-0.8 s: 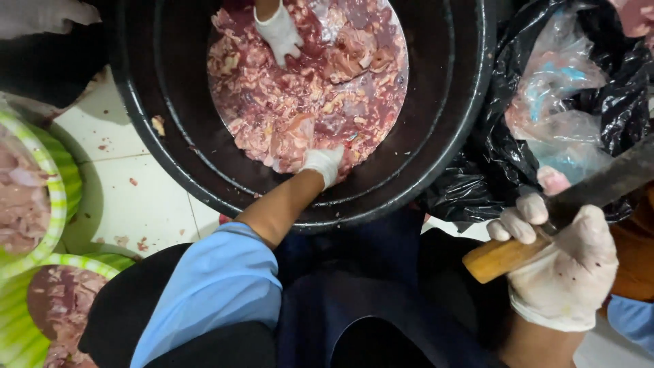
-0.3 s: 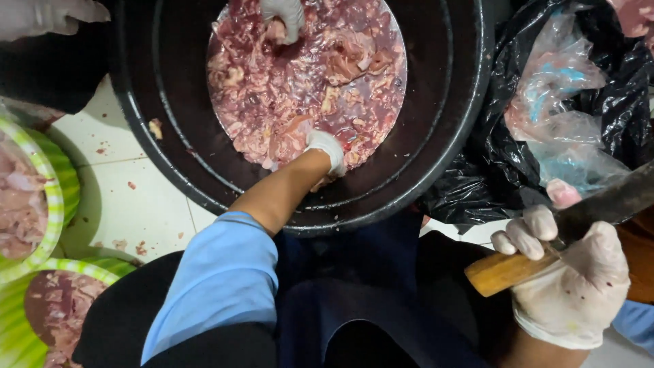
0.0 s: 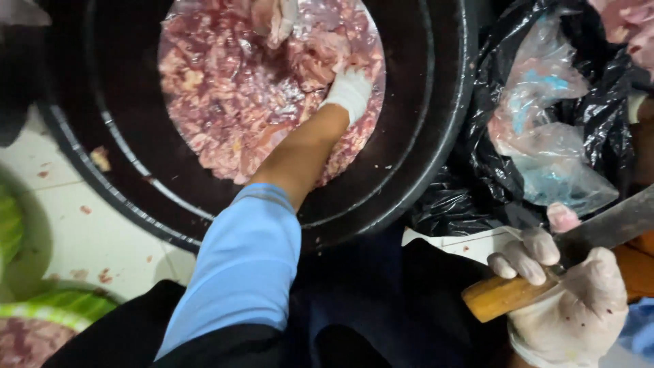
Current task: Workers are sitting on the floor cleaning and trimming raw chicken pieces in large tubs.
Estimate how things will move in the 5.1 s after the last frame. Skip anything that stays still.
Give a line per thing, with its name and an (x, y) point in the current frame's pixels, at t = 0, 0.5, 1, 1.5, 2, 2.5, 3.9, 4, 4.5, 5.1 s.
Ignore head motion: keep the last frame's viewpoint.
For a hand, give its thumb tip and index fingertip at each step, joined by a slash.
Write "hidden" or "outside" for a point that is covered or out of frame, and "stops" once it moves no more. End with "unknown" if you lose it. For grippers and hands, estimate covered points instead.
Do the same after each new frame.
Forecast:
knife with wooden handle: (572, 248) (589, 234) (578, 242) (560, 241) (558, 229) (576, 213) (359, 165) (355, 152) (336, 160) hidden
ragged chunk of raw chicken: (322, 57) (301, 58) (226, 70) (200, 103) stops
raw chicken piece with pale skin: hidden hidden hidden hidden hidden hidden (334, 138) (328, 140) (297, 156) (284, 153)
left hand: (360, 88)/(366, 80) (337, 89)/(330, 81) (249, 109)/(251, 105) (287, 142)/(280, 131) (339, 111)/(335, 99) (327, 36)/(327, 24) (321, 159)/(322, 152) (315, 162)/(318, 157) (277, 196)/(271, 159) (265, 142)/(272, 133)
right hand: (597, 256)/(567, 228) (607, 244)/(578, 220) (601, 250)/(574, 226) (588, 251)/(560, 219) (580, 236)/(557, 217) (596, 221)/(565, 203) (335, 149)/(343, 152) (327, 148)/(336, 144) (306, 151)/(314, 140) (306, 165)/(322, 147)

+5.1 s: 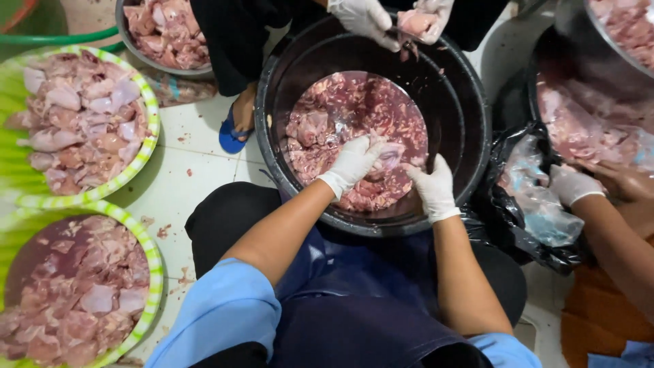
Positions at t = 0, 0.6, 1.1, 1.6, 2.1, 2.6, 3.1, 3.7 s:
left hand: (383, 142)/(381, 142) (390, 149)/(381, 158) (393, 159)/(395, 149) (392, 149)/(386, 149) (398, 142)/(392, 137) (388, 155)/(392, 145) (390, 151)/(390, 142) (396, 154)/(397, 142)
right hand: (402, 164)/(413, 157) (382, 161)/(401, 142) (400, 154)/(399, 135) (442, 136)/(424, 132) (438, 140)/(421, 132) (402, 164)/(402, 135) (422, 149)/(418, 130) (412, 151)/(418, 137)

